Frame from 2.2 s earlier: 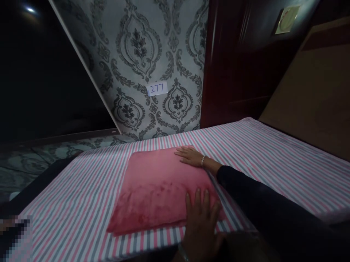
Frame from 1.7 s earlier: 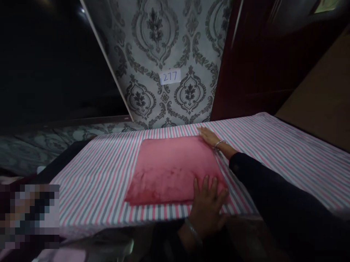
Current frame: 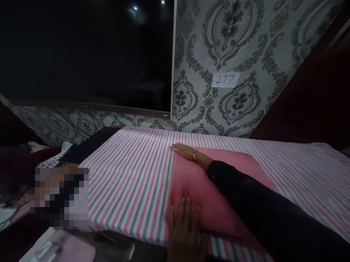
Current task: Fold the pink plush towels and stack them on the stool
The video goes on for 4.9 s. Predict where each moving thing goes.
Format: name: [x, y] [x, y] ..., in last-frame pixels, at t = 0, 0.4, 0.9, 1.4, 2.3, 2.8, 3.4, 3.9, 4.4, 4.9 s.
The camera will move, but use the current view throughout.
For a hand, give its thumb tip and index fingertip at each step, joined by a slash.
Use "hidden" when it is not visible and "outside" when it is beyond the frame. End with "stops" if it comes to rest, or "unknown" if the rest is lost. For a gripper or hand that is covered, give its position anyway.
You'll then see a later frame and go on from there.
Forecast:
pink plush towel: [216, 188] [216, 188] [216, 188] [216, 188] [216, 188] [216, 188] [216, 188] [216, 188] [216, 188] [228, 190]
left hand: [201, 231]/[199, 207] [202, 230]/[199, 204] [253, 253]/[248, 223] [253, 259]/[254, 224] outside/[278, 227] outside/[299, 235] outside/[306, 239] [232, 218]/[225, 194] [208, 222]/[205, 195] [179, 212]/[188, 195]
right hand: [174, 150]/[169, 148] [204, 175]/[194, 160] [232, 223]/[214, 200] [212, 178]/[201, 164] [241, 192]/[224, 177] [232, 167]/[222, 157] [248, 154]/[239, 144] [245, 215]/[231, 194] [258, 233]/[244, 204] [295, 243]/[274, 213]

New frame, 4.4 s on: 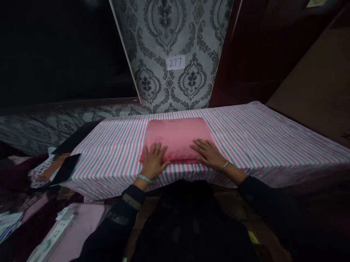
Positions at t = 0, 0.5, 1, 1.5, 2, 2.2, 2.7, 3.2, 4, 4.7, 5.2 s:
pink plush towel: [178, 140] [179, 140] [183, 113] [180, 147] stops
left hand: [168, 160]/[166, 147] [150, 159]/[156, 150] unknown
right hand: [196, 157]/[190, 146] [216, 157]/[205, 146] [239, 83]/[234, 76] [205, 111]/[204, 109] [184, 127]/[183, 123] [183, 126]/[183, 123] [178, 130]/[173, 125] [174, 128]/[171, 124] [152, 132]/[149, 128] [167, 139]/[163, 130] [188, 158]/[182, 147]

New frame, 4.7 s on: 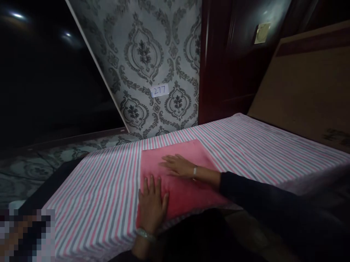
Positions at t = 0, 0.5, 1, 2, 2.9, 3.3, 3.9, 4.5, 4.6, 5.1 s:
pink plush towel: [178, 178] [178, 178] [178, 178] [178, 178] [182, 180] [185, 181] [180, 184] [176, 174] stops
left hand: [164, 192]/[158, 179] [205, 171]/[206, 160] [195, 145]/[195, 142] [168, 153]/[163, 149] [148, 155]/[144, 160] [150, 151]/[147, 154] [126, 210]/[128, 198] [164, 185]/[154, 172] [164, 186]/[154, 174] [171, 192]/[165, 178]
right hand: [165, 173]/[158, 163] [193, 195]/[183, 180] [194, 195]/[183, 179] [186, 150]/[184, 145] [195, 147]/[200, 142] unknown

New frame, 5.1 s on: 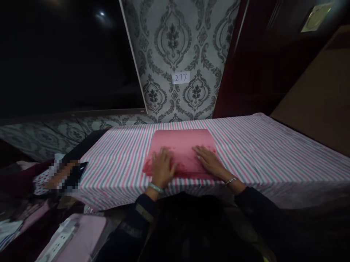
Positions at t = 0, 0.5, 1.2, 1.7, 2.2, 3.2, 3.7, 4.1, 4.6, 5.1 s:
left hand: [176, 164]/[173, 154] [188, 181]/[190, 165] [222, 179]/[219, 162] [221, 182]/[219, 166] [183, 170]/[183, 159] [174, 171]/[171, 157] [173, 169]/[172, 157] [175, 169]/[173, 157] [158, 174]/[158, 160] [153, 174]/[158, 160]
right hand: [194, 157]/[190, 150] [182, 155]/[175, 148] [191, 143]/[186, 138] [197, 132]/[194, 130] [174, 146]/[167, 141] [157, 132]/[157, 129] [185, 136]/[185, 131] [198, 156]/[196, 147] [210, 178]/[211, 161] [219, 177]/[210, 159]

